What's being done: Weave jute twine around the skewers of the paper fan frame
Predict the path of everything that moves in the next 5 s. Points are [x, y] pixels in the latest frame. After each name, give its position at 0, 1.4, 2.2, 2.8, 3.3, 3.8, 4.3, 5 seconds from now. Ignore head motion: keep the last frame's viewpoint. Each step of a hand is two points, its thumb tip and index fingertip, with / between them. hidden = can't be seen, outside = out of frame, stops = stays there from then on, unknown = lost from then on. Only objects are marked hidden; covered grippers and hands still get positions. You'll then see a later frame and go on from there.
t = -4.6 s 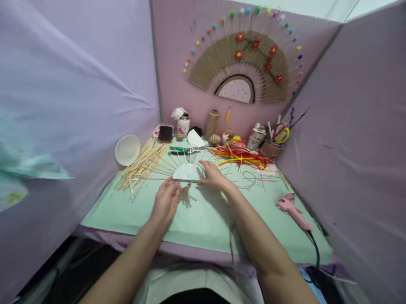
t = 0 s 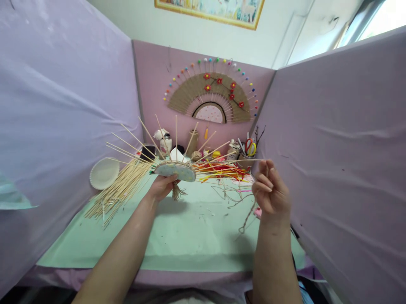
paper fan frame with bare skewers: [174, 171] [175, 168] [182, 175] [181, 173] [177, 169] [179, 171] [179, 171] [176, 167]
jute twine strand: [255, 162] [218, 202] [199, 190] [203, 187] [216, 194] [246, 183] [250, 159] [204, 194]
left hand: [178, 174]/[177, 168] [177, 172]/[175, 166] [186, 180]/[185, 172] [183, 178]/[182, 170] [179, 173]/[177, 167] [180, 175]/[179, 169] [181, 176]/[179, 170] [177, 172]/[175, 166]
right hand: [270, 168]/[271, 162] [223, 192]/[224, 188] [192, 188]/[197, 172] [202, 189]/[210, 185] [218, 195]/[217, 197] [250, 185]/[253, 180] [254, 158]/[258, 157] [206, 194]/[206, 199]

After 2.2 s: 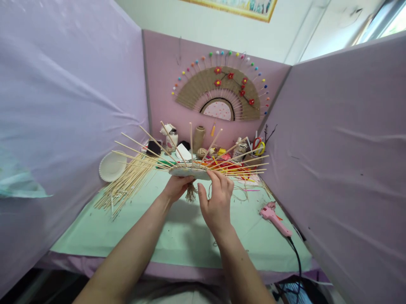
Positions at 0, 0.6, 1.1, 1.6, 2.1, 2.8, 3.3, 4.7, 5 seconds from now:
paper fan frame with bare skewers: [191, 171] [189, 169] [186, 165] [187, 167] [188, 167] [184, 163] [185, 163] [190, 169] [190, 169]
jute twine strand: [210, 187] [212, 184] [224, 192] [257, 183] [262, 158] [212, 191] [212, 198] [238, 214] [238, 214]
left hand: [195, 176]/[194, 168] [192, 174]/[191, 166] [188, 169]/[185, 162] [189, 171]/[187, 165] [190, 172]/[188, 166] [186, 168]/[183, 162] [185, 168]/[184, 163] [191, 173]/[190, 168] [191, 173]/[191, 168]
right hand: [202, 185]/[207, 169] [210, 186]/[219, 182] [227, 194]/[225, 195] [262, 185]/[264, 180] [268, 158]/[271, 156] [213, 192]/[213, 196] [215, 191]/[218, 186] [209, 189]/[214, 179] [206, 188]/[212, 178]

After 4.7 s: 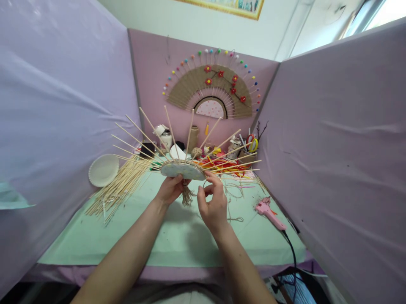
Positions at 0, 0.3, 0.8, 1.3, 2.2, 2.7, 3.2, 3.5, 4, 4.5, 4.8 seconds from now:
jute twine strand: [228, 211] [228, 211] [228, 211] [228, 211] [228, 211] [210, 190] [239, 185] [260, 175] [257, 178] [194, 202] [202, 197]
left hand: [183, 174]/[183, 169] [183, 174]/[183, 168] [184, 175]/[184, 169] [186, 179]/[185, 171] [184, 175]/[183, 170] [179, 169]/[178, 166] [179, 168]/[177, 165] [183, 173]/[181, 168] [183, 173]/[182, 166] [179, 168]/[178, 164] [177, 167]/[177, 162]
right hand: [202, 189]/[206, 179] [199, 188]/[204, 178] [200, 192]/[205, 181] [201, 191]/[206, 173] [215, 191]/[218, 185] [211, 191]/[205, 196] [246, 187]/[245, 183] [268, 174]/[270, 171] [262, 179]/[262, 178] [193, 208]/[192, 213] [201, 207]/[201, 199]

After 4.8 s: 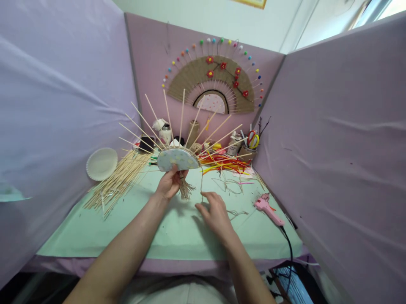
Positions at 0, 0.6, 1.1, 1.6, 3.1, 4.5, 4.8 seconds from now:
paper fan frame with bare skewers: [178, 159] [184, 164] [184, 164] [186, 165] [183, 162] [185, 160] [187, 161]
jute twine strand: [202, 193] [209, 181] [209, 181] [209, 181] [207, 181] [203, 195] [199, 194]
left hand: [176, 162]/[176, 157] [185, 169]/[184, 163] [185, 168]/[183, 162] [187, 171]/[186, 164] [182, 164]/[180, 158] [184, 166]/[185, 163] [186, 167]/[184, 162]
right hand: [200, 202]/[200, 194] [201, 180]/[208, 165] [207, 181]/[209, 167] [203, 179]/[207, 167] [208, 186]/[203, 185] [202, 199]/[198, 204] [195, 203]/[192, 209]

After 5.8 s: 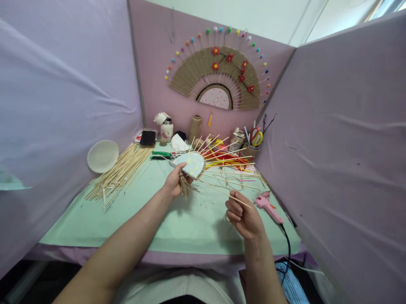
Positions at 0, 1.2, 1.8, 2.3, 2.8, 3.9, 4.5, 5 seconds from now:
paper fan frame with bare skewers: [190, 163] [203, 170] [203, 176] [186, 160] [185, 163] [188, 165] [187, 164] [185, 163]
jute twine strand: [227, 193] [217, 184] [223, 190] [208, 172] [207, 168] [211, 171] [213, 170] [216, 192]
left hand: [187, 163]/[190, 161] [197, 172]/[206, 169] [201, 178]/[210, 174] [185, 165]/[190, 159] [186, 165]/[188, 160] [190, 168]/[190, 161] [188, 168]/[190, 161] [186, 166]/[187, 160]
right hand: [236, 194]/[233, 196] [206, 160]/[196, 161] [206, 164]/[199, 166] [206, 171]/[206, 169] [209, 167]/[209, 167] [212, 170]/[212, 171] [214, 170]/[212, 173] [266, 206]/[272, 203]

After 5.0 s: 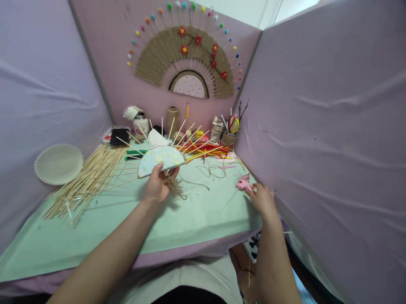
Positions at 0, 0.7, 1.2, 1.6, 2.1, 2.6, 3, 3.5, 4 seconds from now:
paper fan frame with bare skewers: [161, 160] [159, 160] [165, 160] [167, 161] [168, 161] stops
pink hot glue gun: [247, 186] [250, 180] [232, 183] [216, 185] stops
left hand: [163, 163]/[163, 157] [161, 163]/[161, 157] [167, 164]/[168, 158] [170, 166]/[170, 158] [171, 166]/[170, 158] [172, 167]/[170, 159] [173, 167]/[170, 158] stops
right hand: [246, 188]/[251, 184] [250, 184]/[242, 186] unknown

